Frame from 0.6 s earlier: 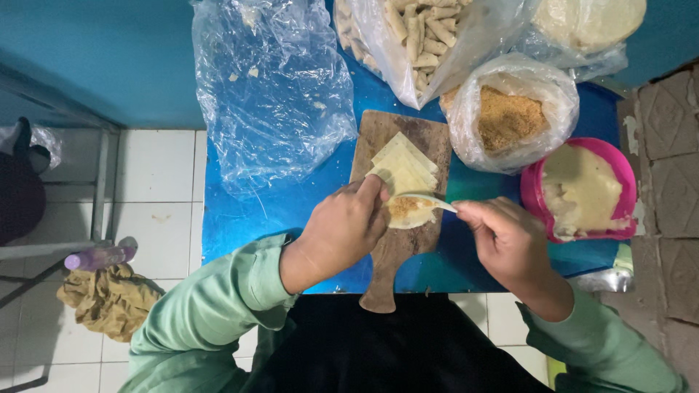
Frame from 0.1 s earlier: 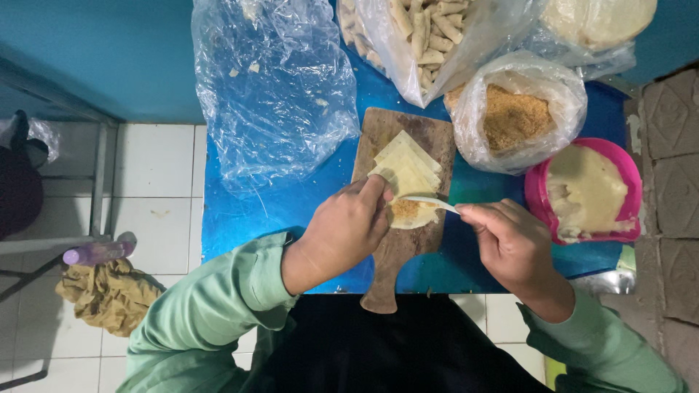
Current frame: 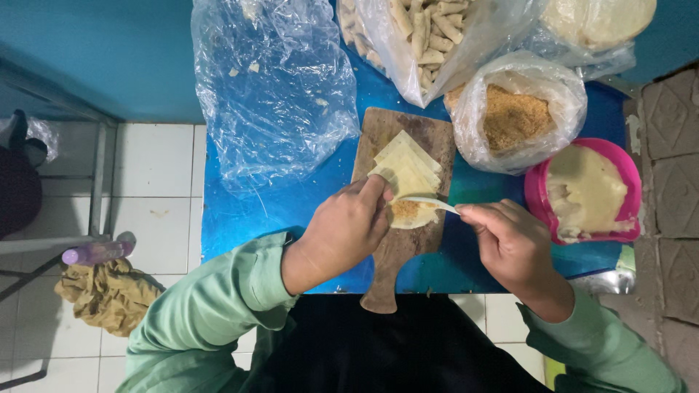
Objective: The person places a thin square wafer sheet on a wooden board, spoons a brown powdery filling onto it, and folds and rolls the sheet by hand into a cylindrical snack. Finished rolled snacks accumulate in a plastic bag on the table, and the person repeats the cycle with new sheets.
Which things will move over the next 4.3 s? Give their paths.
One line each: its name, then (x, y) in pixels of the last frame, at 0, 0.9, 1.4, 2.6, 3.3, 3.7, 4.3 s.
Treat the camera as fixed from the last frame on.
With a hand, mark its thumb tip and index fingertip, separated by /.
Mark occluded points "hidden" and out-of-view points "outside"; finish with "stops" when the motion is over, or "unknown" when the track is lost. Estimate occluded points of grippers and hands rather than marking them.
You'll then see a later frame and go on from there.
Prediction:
white plastic spoon: (429, 202) (527, 136) stops
left hand: (386, 211)/(383, 194) (397, 212)/(395, 196) (395, 215)/(398, 197) (400, 223)/(396, 209) (390, 211)/(398, 201) (395, 211)/(395, 197) (395, 197)/(391, 191)
right hand: (473, 214)/(465, 204) (555, 163)/(568, 141) (425, 218)/(431, 214) (418, 223)/(420, 209) (417, 216)/(411, 204) (413, 200)/(414, 197) (411, 202)/(419, 194)

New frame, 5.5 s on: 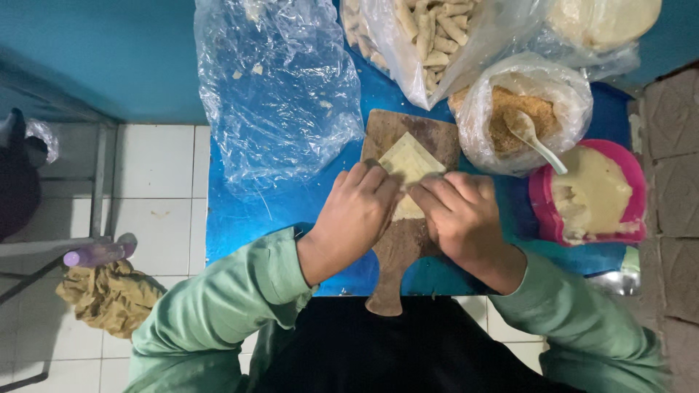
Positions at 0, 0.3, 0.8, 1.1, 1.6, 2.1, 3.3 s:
white plastic spoon: (531, 138) (531, 138) (531, 138) (531, 138) (529, 133) (534, 126) (517, 161)
thin pale wafer sheet: (405, 187) (401, 178) (427, 187) (445, 158) hidden hidden hidden
left hand: (391, 205)/(397, 181) (393, 210)/(393, 170) (417, 197)/(414, 182) (427, 164)/(424, 151) (409, 89)/(428, 57) (393, 201)/(381, 186) (391, 194)/(389, 179)
right hand: (422, 202)/(412, 185) (422, 187)/(406, 165) (447, 180)/(442, 155) (536, 169)/(554, 141) (550, 149)/(552, 138) (576, 137)/(569, 139) (546, 188)/(543, 172)

